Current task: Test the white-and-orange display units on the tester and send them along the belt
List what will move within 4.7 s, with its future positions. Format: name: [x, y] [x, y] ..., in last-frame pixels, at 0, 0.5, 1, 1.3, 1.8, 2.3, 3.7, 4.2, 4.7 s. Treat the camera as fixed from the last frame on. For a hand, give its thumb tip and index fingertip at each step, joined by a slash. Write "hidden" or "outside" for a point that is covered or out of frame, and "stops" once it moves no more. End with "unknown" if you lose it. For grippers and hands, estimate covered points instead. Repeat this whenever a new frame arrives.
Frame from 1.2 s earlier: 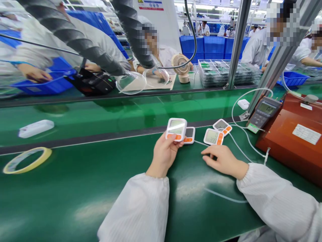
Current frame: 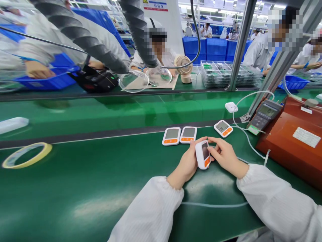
white-and-orange display unit: [203, 155] [207, 152] [203, 148] [162, 129] [159, 133] [157, 135] [157, 135] [169, 121] [185, 103]
white-and-orange display unit: [223, 128] [223, 128] [223, 128] [223, 128] [221, 128] [210, 142] [144, 135] hidden hidden
left hand: [197, 138]/[207, 139] [205, 149]/[207, 143] [203, 148]/[206, 140] [165, 136]/[166, 130] [155, 132]/[154, 133] [216, 156]/[214, 138] [134, 130]/[130, 126] unknown
right hand: [208, 149]/[205, 141] [208, 149]/[211, 148] [210, 152]/[209, 159] [203, 167]/[199, 163] [219, 134]/[223, 120] [211, 137]/[216, 126] [207, 150]/[207, 148] stops

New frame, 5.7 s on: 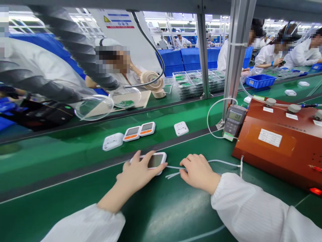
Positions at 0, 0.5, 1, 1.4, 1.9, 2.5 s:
white-and-orange display unit: [138, 161] [138, 161] hidden hidden hidden [155, 161]
white-and-orange display unit: [156, 161] [160, 148] [164, 146] [166, 144] [178, 118] [165, 119]
left hand: [166, 163]/[155, 153] [170, 141]/[161, 140] unknown

